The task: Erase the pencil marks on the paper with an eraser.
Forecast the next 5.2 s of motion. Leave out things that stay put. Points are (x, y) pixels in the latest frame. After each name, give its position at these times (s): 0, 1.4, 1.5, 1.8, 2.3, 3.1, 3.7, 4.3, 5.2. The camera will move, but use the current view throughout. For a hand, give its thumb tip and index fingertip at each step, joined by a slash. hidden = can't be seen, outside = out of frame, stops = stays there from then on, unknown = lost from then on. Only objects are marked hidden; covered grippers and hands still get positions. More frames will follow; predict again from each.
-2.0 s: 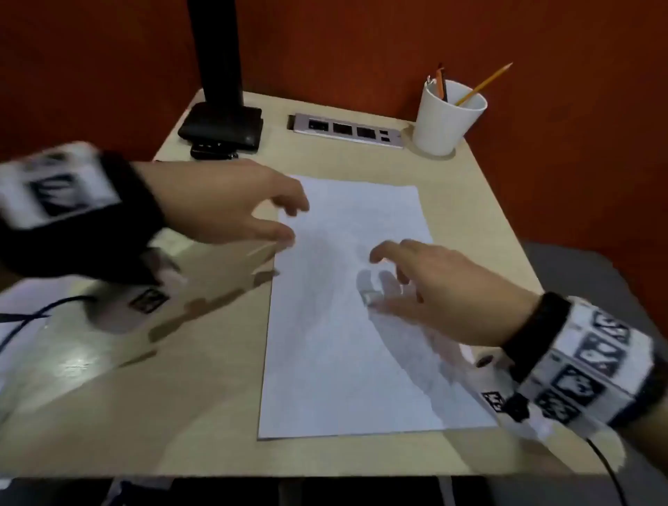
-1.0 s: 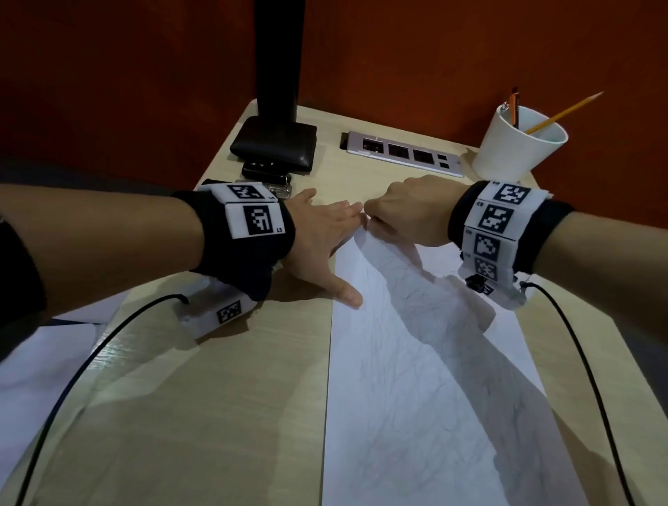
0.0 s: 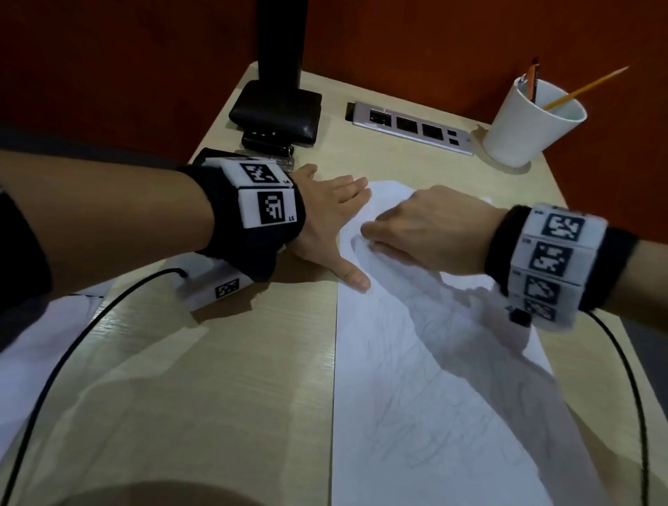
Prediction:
left hand: (373, 282)/(370, 186) (371, 216)/(393, 190) (369, 214)/(395, 188) (372, 233)/(397, 193) (377, 231)/(393, 191) (376, 241)/(392, 194) (377, 232)/(393, 191) (377, 232)/(393, 192) (375, 223)/(389, 196)
right hand: (374, 245)/(382, 238) (371, 258)/(377, 256) (387, 351)/(388, 356) (379, 248)/(381, 243) (410, 406)/(403, 413) (389, 271)/(387, 265) (398, 337)/(401, 345) (394, 388)/(402, 401) (386, 249)/(387, 245)

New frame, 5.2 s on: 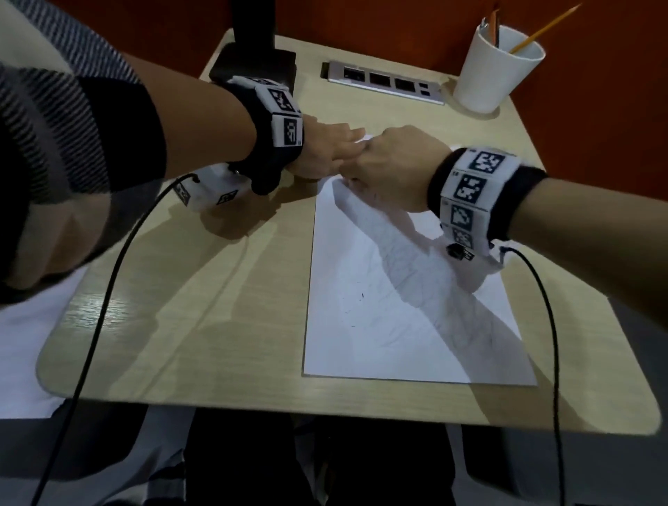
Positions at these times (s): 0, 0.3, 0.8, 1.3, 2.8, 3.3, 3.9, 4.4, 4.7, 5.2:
small white eraser: hidden hidden hidden hidden hidden hidden (375, 143) (358, 157) (347, 145) (357, 144)
left hand: (350, 163)/(363, 141) (344, 161)/(366, 137) (347, 163)/(367, 140) (344, 154)/(366, 137) (355, 168)/(370, 138) (356, 171)/(370, 141) (353, 194)/(356, 126) (361, 204)/(356, 133) (363, 201)/(350, 131) (360, 207)/(351, 138)
right hand: (360, 182)/(361, 180) (423, 306)/(417, 324) (366, 186)/(371, 194) (375, 159)/(379, 159) (387, 173)/(390, 169) (446, 302)/(437, 315) (376, 132)/(391, 144) (365, 154)/(369, 154) (351, 142)/(352, 139) (344, 145)/(342, 138)

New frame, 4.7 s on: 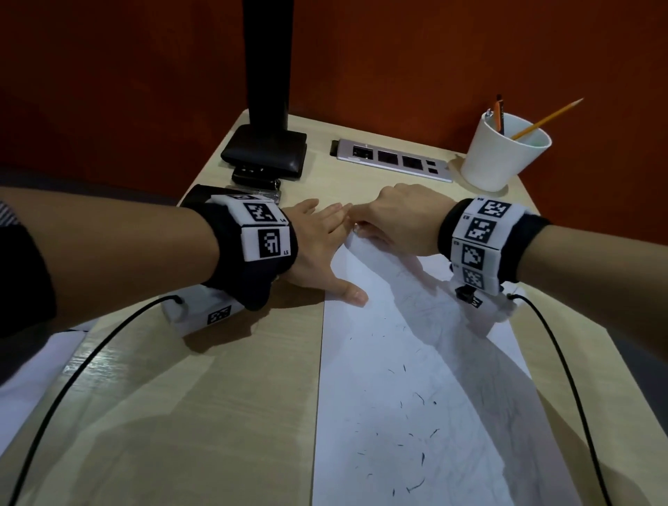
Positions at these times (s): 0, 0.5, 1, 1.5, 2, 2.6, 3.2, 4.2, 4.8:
small white eraser: (354, 227) (365, 227) (376, 226) (403, 230) (408, 234) hidden hidden (370, 245) (406, 252)
right hand: (359, 227)/(360, 222) (352, 230)/(349, 219) (376, 220)/(395, 239) (402, 226)/(431, 239) (409, 231)/(438, 243) (380, 222)/(406, 237) (359, 231)/(385, 246) (373, 242)/(402, 255) (406, 250)/(438, 260)

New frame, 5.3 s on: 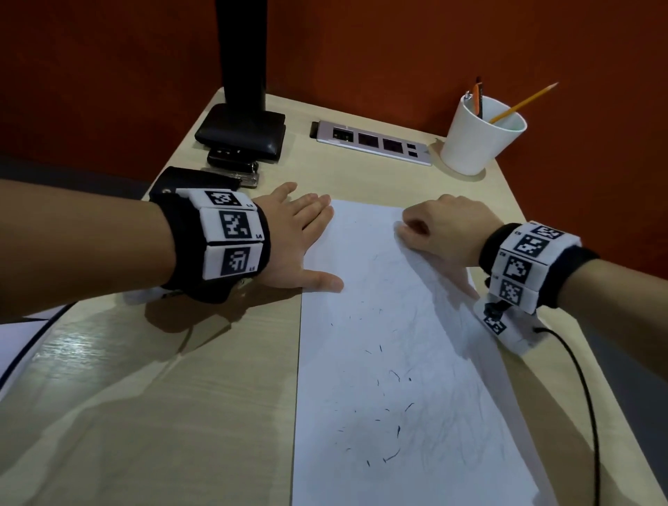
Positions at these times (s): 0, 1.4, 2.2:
left hand: (346, 280)/(331, 203) (341, 238)/(369, 211) (337, 234)/(373, 216)
right hand: (396, 224)/(428, 234) (368, 246)/(373, 243) (397, 304)/(401, 317)

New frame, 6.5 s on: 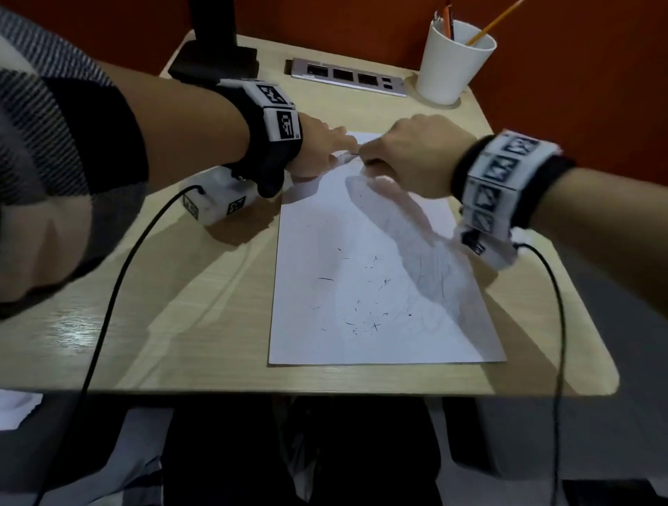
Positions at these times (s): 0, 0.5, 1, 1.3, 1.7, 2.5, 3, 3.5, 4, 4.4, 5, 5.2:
small white eraser: hidden hidden hidden hidden hidden (378, 155) (384, 196) hidden hidden hidden (404, 185) (401, 188)
left hand: (335, 154)/(348, 138) (342, 165)/(367, 150) (338, 167)/(358, 150) (343, 160)/(370, 145) (344, 165)/(369, 154) (365, 173)/(370, 131) (380, 199)/(383, 149) (368, 165)/(381, 160) (368, 164)/(393, 151) (371, 173)/(393, 156) (377, 166)/(401, 153) (393, 181)/(400, 181)
right hand: (372, 160)/(379, 162) (423, 281)/(417, 295) (378, 196)/(389, 198) (454, 306)/(443, 315) (379, 168)/(382, 169) (382, 152)/(388, 155) (394, 193)/(392, 198) (389, 175)/(383, 168) (458, 291)/(452, 304) (403, 191)/(415, 195) (416, 180)/(428, 181) (412, 183)/(406, 182)

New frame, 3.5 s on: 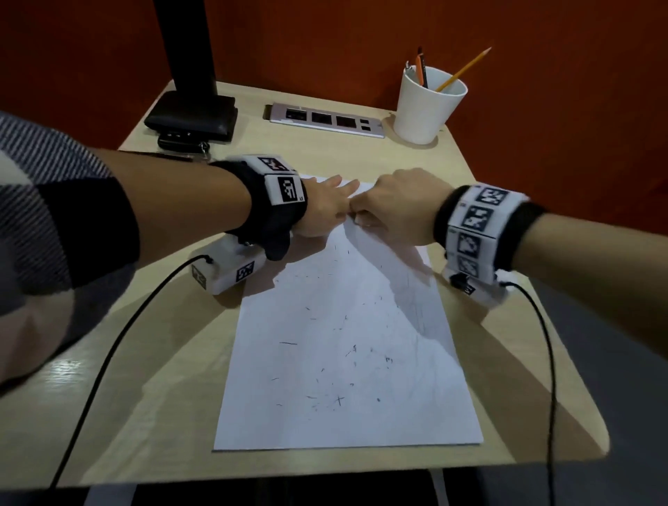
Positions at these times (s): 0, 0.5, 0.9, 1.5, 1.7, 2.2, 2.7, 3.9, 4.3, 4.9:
left hand: (344, 210)/(359, 202) (344, 209)/(369, 194) (347, 217)/(370, 198) (353, 211)/(378, 196) (369, 225)/(378, 223) (374, 220)/(394, 202) (372, 220)/(393, 202) unknown
right hand: (364, 220)/(360, 212) (434, 348)/(427, 363) (379, 236)/(391, 240) (392, 225)/(404, 225) (388, 228)/(382, 225) (421, 296)/(426, 306) (445, 356)/(438, 360) (398, 306)/(420, 312) (402, 328)/(420, 334) (386, 335)/(398, 340)

